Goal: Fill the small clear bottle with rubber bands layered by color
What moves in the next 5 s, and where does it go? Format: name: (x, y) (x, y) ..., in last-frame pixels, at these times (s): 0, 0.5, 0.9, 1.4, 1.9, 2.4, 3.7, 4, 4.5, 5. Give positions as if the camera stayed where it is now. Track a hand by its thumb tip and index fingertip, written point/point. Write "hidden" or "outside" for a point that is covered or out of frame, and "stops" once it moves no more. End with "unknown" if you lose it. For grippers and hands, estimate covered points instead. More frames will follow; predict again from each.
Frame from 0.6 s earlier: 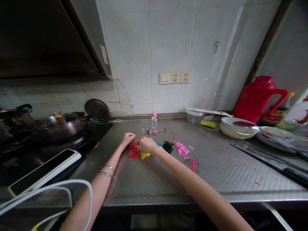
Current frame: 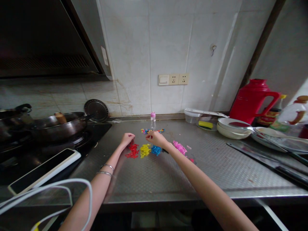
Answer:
left hand: (133, 137)/(135, 137) (133, 136)/(135, 136) (140, 133)/(141, 134) (154, 135)/(156, 134) (154, 134)/(155, 135) (154, 132)/(154, 133) (136, 137)/(135, 140) (134, 135)/(134, 137) stops
right hand: (148, 139)/(147, 139) (180, 134)/(180, 136) (181, 135)/(180, 136) (181, 135)/(180, 136) (181, 135)/(180, 136) (181, 135)/(180, 136) (174, 134)/(173, 134) (159, 134)/(158, 132) (158, 133)/(156, 132) (160, 141)/(155, 138)

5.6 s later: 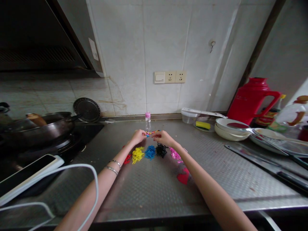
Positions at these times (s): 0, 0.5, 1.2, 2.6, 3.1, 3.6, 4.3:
left hand: (146, 137)/(147, 136) (145, 136)/(146, 138) (146, 141)/(146, 143) (130, 136)/(130, 136) (131, 137)/(130, 137) stops
right hand: (156, 139)/(151, 138) (157, 140)/(152, 139) (159, 137)/(156, 136) (162, 131)/(159, 129) (160, 132)/(157, 132) (159, 132)/(158, 131) (161, 143)/(161, 142)

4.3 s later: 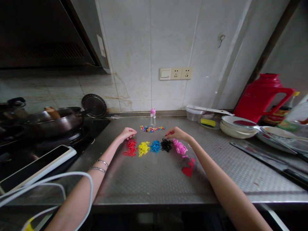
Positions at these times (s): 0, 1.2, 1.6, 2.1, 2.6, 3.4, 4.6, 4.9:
left hand: (137, 133)/(137, 133) (137, 134)/(137, 134) (138, 133)/(138, 133) (144, 131)/(144, 131) (144, 131)/(144, 132) (147, 129)/(147, 130) (152, 133)/(152, 133) (146, 132)/(146, 132)
right hand: (167, 138)/(166, 137) (170, 131)/(169, 132) (171, 131)/(170, 132) (171, 131)/(170, 133) (170, 132)/(170, 134) (168, 131)/(167, 133) (177, 134)/(176, 134) (179, 136)/(177, 137)

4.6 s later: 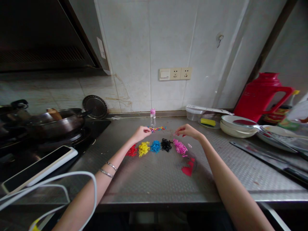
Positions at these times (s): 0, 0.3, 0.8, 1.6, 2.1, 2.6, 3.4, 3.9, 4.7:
left hand: (152, 133)/(152, 133) (146, 132)/(146, 132) (142, 132)/(141, 131) (145, 131)/(146, 132) (154, 140)/(155, 141) (145, 132)/(145, 135) (137, 132)/(137, 134) stops
right hand: (177, 134)/(175, 134) (179, 136)/(177, 137) (178, 131)/(178, 133) (178, 132)/(177, 134) (178, 133)/(177, 135) (178, 133)/(177, 135) (171, 130)/(169, 129) (166, 128)/(164, 126) (168, 127)/(166, 125)

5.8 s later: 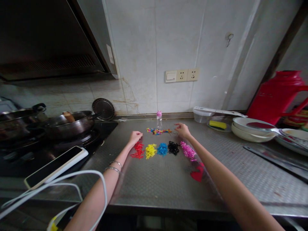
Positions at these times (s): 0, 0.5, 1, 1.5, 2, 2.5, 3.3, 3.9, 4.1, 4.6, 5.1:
red rubber band: hidden hidden hidden hidden hidden hidden hidden hidden hidden (170, 130) (165, 135)
left hand: (143, 134)/(143, 136) (143, 134)/(143, 136) (143, 135)/(143, 137) (145, 134)/(145, 135) (148, 132)/(148, 133) (148, 131)/(148, 131) (151, 144)/(152, 144) (138, 136)/(139, 137) stops
right hand: (176, 129)/(175, 125) (166, 142)/(161, 140) (169, 136)/(165, 134) (173, 135)/(168, 133) (174, 136)/(169, 134) (175, 136)/(170, 134) (174, 137)/(170, 135) (174, 131)/(171, 130) (172, 132)/(169, 131) (172, 131)/(170, 129) (167, 131)/(166, 127)

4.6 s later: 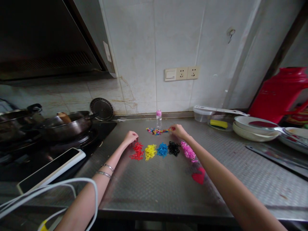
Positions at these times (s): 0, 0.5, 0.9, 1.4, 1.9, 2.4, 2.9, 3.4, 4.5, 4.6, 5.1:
red rubber band: (170, 130) (165, 135) (162, 139) (162, 139) (162, 139) (162, 139) (141, 140) hidden hidden hidden hidden
left hand: (137, 137)/(138, 138) (138, 136)/(139, 137) (145, 132)/(146, 133) (142, 133)/(143, 134) (159, 137)/(159, 138) (160, 137)/(160, 139) (142, 139)/(143, 140) (138, 139)/(137, 141) stops
right hand: (172, 130)/(170, 129) (168, 131)/(166, 127) (162, 134)/(159, 129) (160, 138)/(155, 134) (184, 129)/(181, 126) (186, 130)/(182, 128) (185, 131)/(182, 129) (183, 132)/(180, 130) (169, 131)/(167, 132) (169, 131)/(168, 132) (171, 130)/(170, 130)

